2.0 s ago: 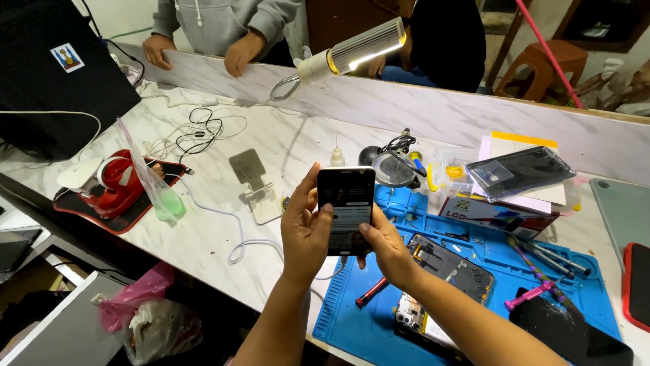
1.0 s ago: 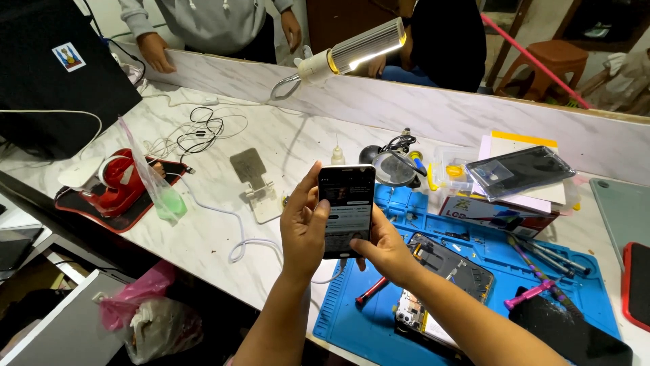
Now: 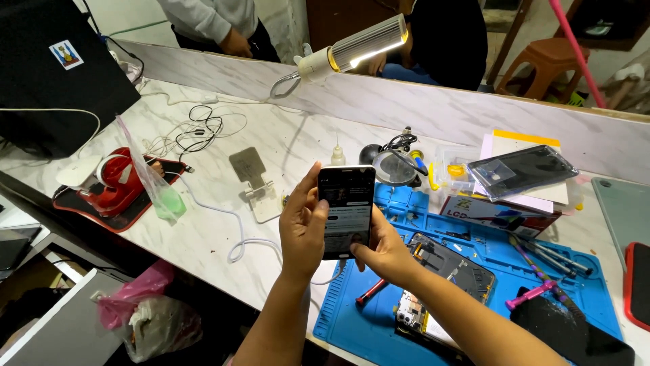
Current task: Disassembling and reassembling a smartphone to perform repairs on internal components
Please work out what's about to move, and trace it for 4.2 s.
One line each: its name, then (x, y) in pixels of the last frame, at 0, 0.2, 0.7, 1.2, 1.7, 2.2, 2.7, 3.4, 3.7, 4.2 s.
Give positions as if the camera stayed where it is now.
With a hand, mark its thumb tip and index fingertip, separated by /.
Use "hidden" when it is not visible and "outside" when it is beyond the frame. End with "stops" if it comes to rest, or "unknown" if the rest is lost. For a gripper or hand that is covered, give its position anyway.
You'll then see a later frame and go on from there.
smartphone with lit screen: (345, 211) (345, 212) (344, 208) (294, 188) (241, 151) (245, 151) (245, 153) (251, 160) stops
left hand: (322, 206)/(316, 172) (323, 206)/(315, 169) (341, 213)/(309, 167) (331, 184)/(248, 151) (263, 143)/(201, 134) (267, 150)/(210, 138) (273, 170)/(214, 152) (274, 204)/(224, 173) (269, 203)/(220, 174) (268, 202)/(218, 176)
right hand: (352, 247)/(347, 199) (350, 246)/(345, 201) (342, 245)/(343, 212) (351, 262)/(336, 207) (461, 300)/(447, 250) (511, 310)/(496, 269) (530, 312)/(519, 270) (539, 312)/(527, 270) (545, 311)/(533, 269) (548, 311)/(537, 269)

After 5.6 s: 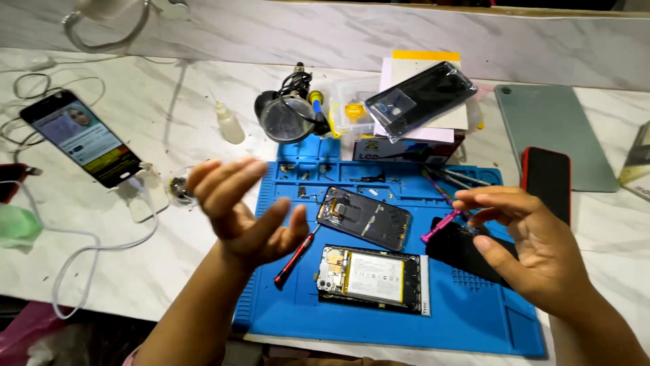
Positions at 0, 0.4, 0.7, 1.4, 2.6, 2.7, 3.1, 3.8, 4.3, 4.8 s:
blue phone back cover with dark inner side: (364, 219) (366, 215) (360, 217) (348, 205) stops
small white adhesive strip: (372, 220) (372, 220) (368, 223) (360, 233) hidden hidden (348, 244) (350, 239) stops
left hand: (299, 208)/(285, 200) (345, 209)/(347, 206) (342, 204)/(342, 203) (329, 222)/(338, 215) (334, 251)/(343, 256) (334, 251)/(342, 255) (332, 240)/(337, 245) (336, 276)/(337, 234) (335, 274)/(341, 234) (334, 275)/(342, 237)
right hand: (480, 238)/(479, 201) (414, 220)/(401, 215) (372, 214)/(363, 214) (371, 247)/(361, 239) (353, 260)/(354, 261) (353, 261)/(354, 261) (357, 263)/(354, 257) (359, 256)/(352, 252) stops

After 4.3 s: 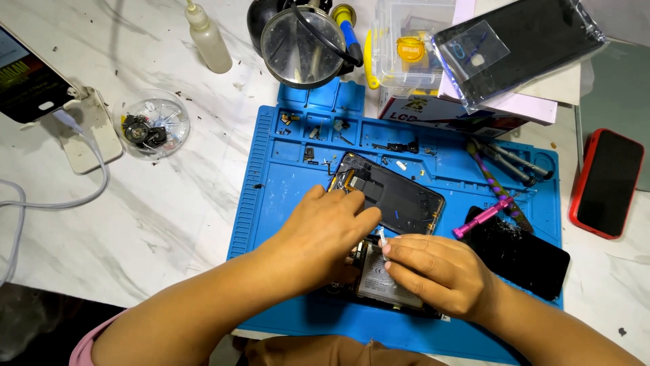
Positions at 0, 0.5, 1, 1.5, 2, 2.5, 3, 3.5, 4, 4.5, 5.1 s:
small white adhesive strip: (382, 239) (384, 237) (381, 238) (377, 242) (361, 245) (359, 251) hidden hidden hidden hidden hidden
left hand: (349, 271)/(365, 225) (349, 273)/(365, 230) (352, 275)/(363, 229) (373, 230)/(375, 235) (361, 233)/(357, 233) (356, 230)/(349, 238) (346, 235)/(341, 246) (350, 241)/(343, 242) (355, 247)/(355, 240) (358, 247)/(356, 244) (353, 191)/(353, 188)
right hand: (401, 276)/(390, 266) (402, 274)/(390, 263) (399, 276)/(388, 266) (401, 280)/(385, 267) (383, 291)/(375, 282) (368, 295)/(367, 290) (390, 268)/(383, 254) (432, 206)/(423, 203) (447, 197)/(438, 189) (440, 194)/(437, 187) (444, 190)/(437, 183)

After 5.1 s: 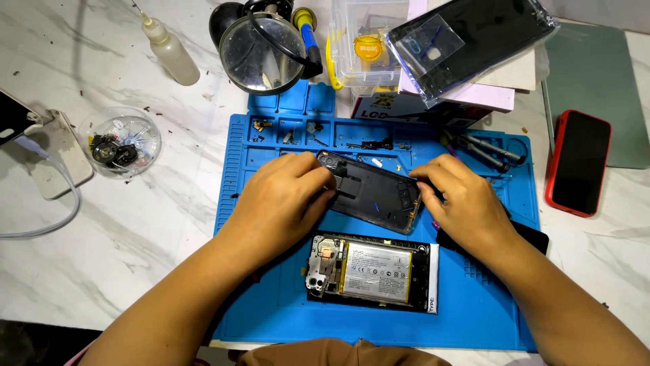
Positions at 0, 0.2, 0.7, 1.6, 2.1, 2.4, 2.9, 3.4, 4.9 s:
blue phone back cover with dark inner side: (366, 191) (367, 190) (367, 187) (366, 190) (358, 215) (351, 212) (353, 197) (367, 170) (361, 165)
left hand: (326, 191)/(326, 188) (325, 188)/(324, 188) (327, 190)/(328, 190) (315, 176)/(323, 150) (336, 197)/(323, 178) (318, 172)/(317, 168) (317, 165)/(315, 166) (312, 160)/(318, 144) (303, 155)/(308, 136)
right hand: (419, 182)/(411, 176) (419, 176)/(411, 170) (421, 174)/(409, 168) (420, 186)/(413, 186) (402, 225)/(397, 228) (399, 221)/(400, 225) (405, 211)/(404, 209) (420, 171)/(423, 152) (473, 150)/(469, 139)

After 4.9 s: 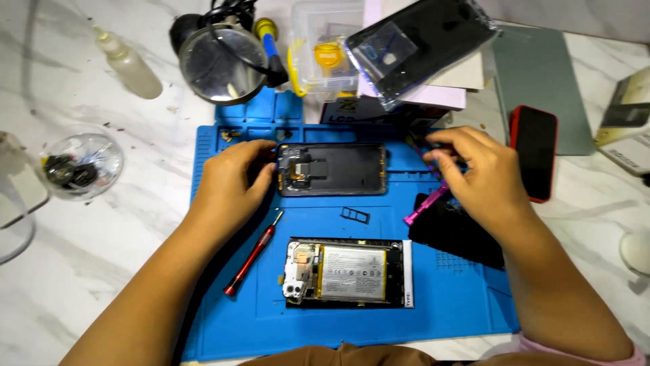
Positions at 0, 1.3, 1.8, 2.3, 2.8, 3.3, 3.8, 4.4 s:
black-purple replacement phone back cover: (420, 45) (403, 110) (334, 179) (335, 193) (322, 189) (310, 168) (326, 177) (327, 175)
clear plastic sleeve: (418, 47) (401, 116) (336, 184) (337, 198) (329, 197) (318, 171) (331, 176) (333, 175)
left hand: (273, 164)/(276, 144) (297, 189)/(313, 169) (318, 216)/(329, 206) (322, 218)/(330, 227) (306, 188)/(320, 212) (303, 196)/(324, 190) (330, 212)/(334, 199) (331, 210)/(335, 202)
right hand: (434, 149)/(429, 139) (446, 205)/(432, 198) (390, 268)/(388, 258) (390, 227)/(402, 223) (409, 263)/(417, 272) (403, 212)/(402, 205) (402, 198)/(397, 192) (407, 191)/(397, 186)

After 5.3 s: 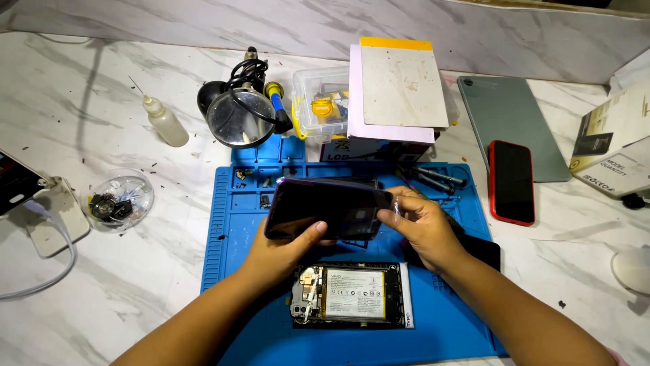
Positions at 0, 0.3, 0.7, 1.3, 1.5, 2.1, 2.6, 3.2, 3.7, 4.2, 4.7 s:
black-purple replacement phone back cover: (327, 210) (339, 203) (342, 206) (390, 188) (402, 198) (412, 196) (452, 222) (466, 272) (449, 272) stops
clear plastic sleeve: (331, 210) (339, 203) (338, 205) (287, 181) (249, 163) (250, 176) (244, 196) (206, 184) (233, 188) stops
left hand: (332, 221)/(333, 215) (284, 188)/(289, 201) (279, 191)/(267, 219) (215, 161)/(235, 162) (182, 154)/(185, 130) (192, 167)/(193, 145) (189, 180)/(172, 141) (266, 205)/(266, 181) (303, 259)/(300, 265) (305, 259)/(299, 265) (291, 233)/(284, 239)
right hand: (377, 213)/(377, 213) (383, 210)/(386, 216) (395, 207)/(396, 218) (441, 190)/(446, 204) (449, 192)/(457, 205) (453, 186)/(458, 199) (493, 199)/(511, 215) (486, 234)/(487, 241) (410, 276)/(392, 264) (300, 338)/(285, 327) (287, 332)/(286, 321)

